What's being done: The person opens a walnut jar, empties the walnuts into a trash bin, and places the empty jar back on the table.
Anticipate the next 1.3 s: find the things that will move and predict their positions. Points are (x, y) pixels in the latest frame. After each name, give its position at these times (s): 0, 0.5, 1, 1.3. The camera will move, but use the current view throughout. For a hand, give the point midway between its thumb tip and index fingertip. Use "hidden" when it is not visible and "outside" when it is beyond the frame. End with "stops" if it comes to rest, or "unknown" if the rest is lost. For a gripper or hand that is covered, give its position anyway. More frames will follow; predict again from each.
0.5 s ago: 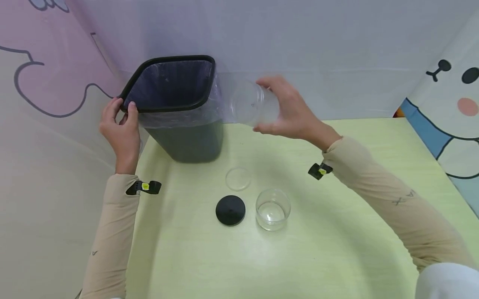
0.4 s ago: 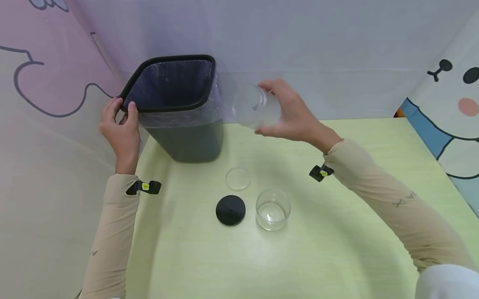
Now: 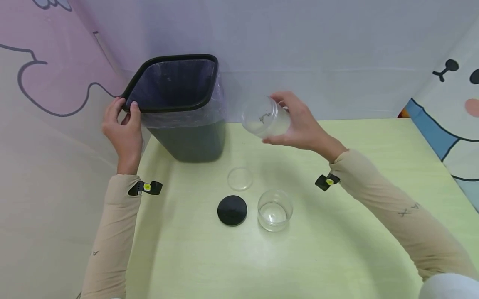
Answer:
clear plastic walnut jar: (266, 119) (270, 128) (270, 136) (270, 140)
right hand: (265, 121) (270, 130) (270, 136) (270, 140)

